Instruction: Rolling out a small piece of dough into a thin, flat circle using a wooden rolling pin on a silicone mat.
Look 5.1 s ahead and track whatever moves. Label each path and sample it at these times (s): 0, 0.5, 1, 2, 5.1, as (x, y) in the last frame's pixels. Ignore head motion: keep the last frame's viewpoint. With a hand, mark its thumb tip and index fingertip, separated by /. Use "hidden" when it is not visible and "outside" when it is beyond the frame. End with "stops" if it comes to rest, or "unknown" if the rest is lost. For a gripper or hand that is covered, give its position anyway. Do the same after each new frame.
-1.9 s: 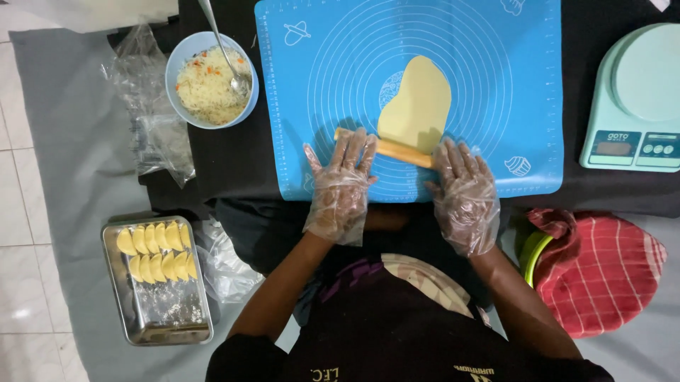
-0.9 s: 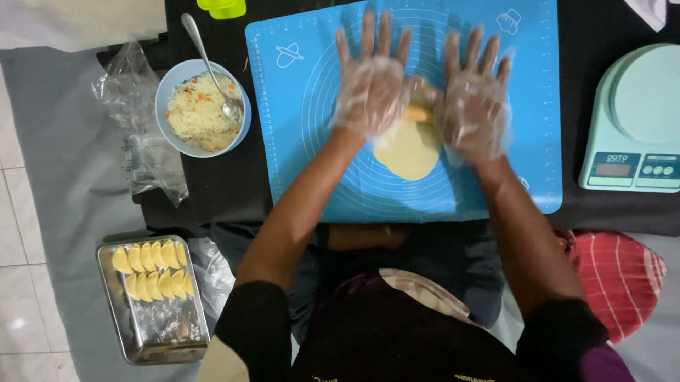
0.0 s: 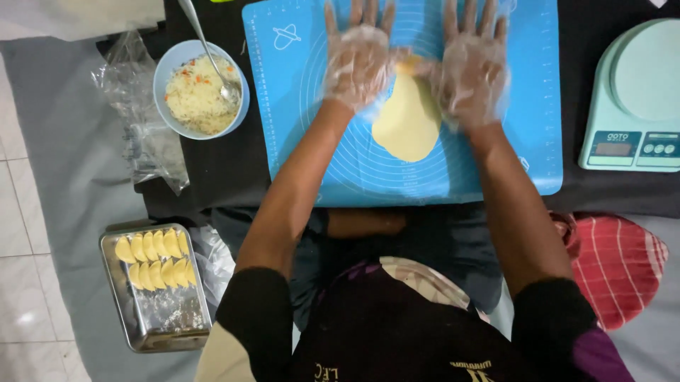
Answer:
wooden rolling pin: (412, 66) (419, 128) (407, 55) (424, 51) (400, 114)
left hand: (411, 52)/outside (392, 139)/(364, 91) (403, 2)/outside outside (341, 118)/(348, 72)
right hand: (412, 70)/(451, 1) (407, 176)/(440, 105) (404, 48)/outside (422, 15)/outside (404, 146)/(440, 72)

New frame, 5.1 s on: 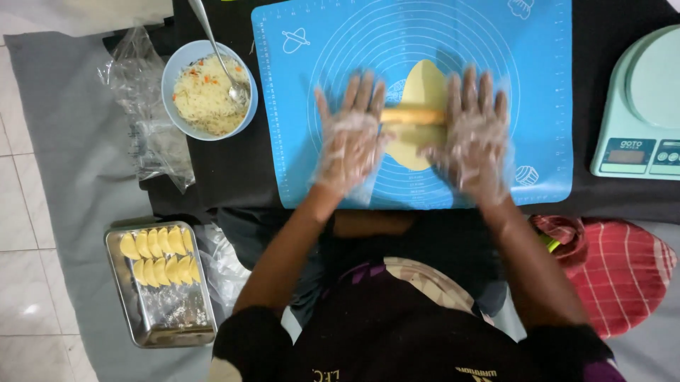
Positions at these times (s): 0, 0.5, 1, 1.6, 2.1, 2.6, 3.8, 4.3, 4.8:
wooden rolling pin: (413, 116) (423, 77) (422, 127) (415, 154) (413, 170) (421, 153) (429, 119) (429, 85) (428, 141)
left hand: (353, 119)/(362, 72) (421, 52)/outside (349, 135)/(380, 92) (399, 178)/(398, 132) (371, 176)/(370, 144) (378, 160)/(381, 131) (437, 120)/(409, 53) (443, 39)/outside (374, 161)/(380, 101)
right hand: (417, 148)/(454, 73) (428, 75)/(470, 2) (420, 162)/(457, 85) (417, 199)/(459, 129) (433, 199)/(449, 162) (453, 168)/(459, 139) (420, 133)/(467, 67) (427, 73)/outside (408, 193)/(452, 114)

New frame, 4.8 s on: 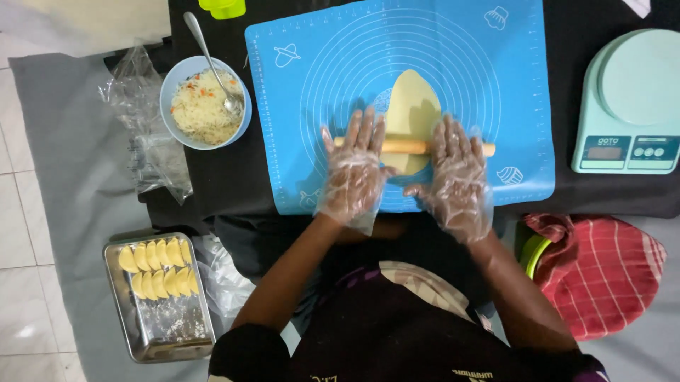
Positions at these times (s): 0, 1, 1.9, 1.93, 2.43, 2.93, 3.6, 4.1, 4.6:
wooden rolling pin: (414, 146) (417, 77) (407, 146) (407, 147) (406, 154) (405, 161) (403, 169) (485, 69) (489, 42)
left hand: (363, 166)/(367, 110) (418, 27)/outside (391, 173)/(379, 119) (390, 174)/(379, 122) (387, 183)/(378, 136) (379, 188)/(377, 148) (379, 196)/(374, 164) (238, 63)/(249, 49) (439, 36)/(470, 9)
right hand: (398, 198)/(437, 120) (410, 45)/outside (383, 202)/(422, 128) (385, 202)/(422, 130) (392, 209)/(420, 147) (402, 210)/(418, 161) (431, 185)/(434, 170) (507, 111)/(509, 102) (508, 82)/(522, 59)

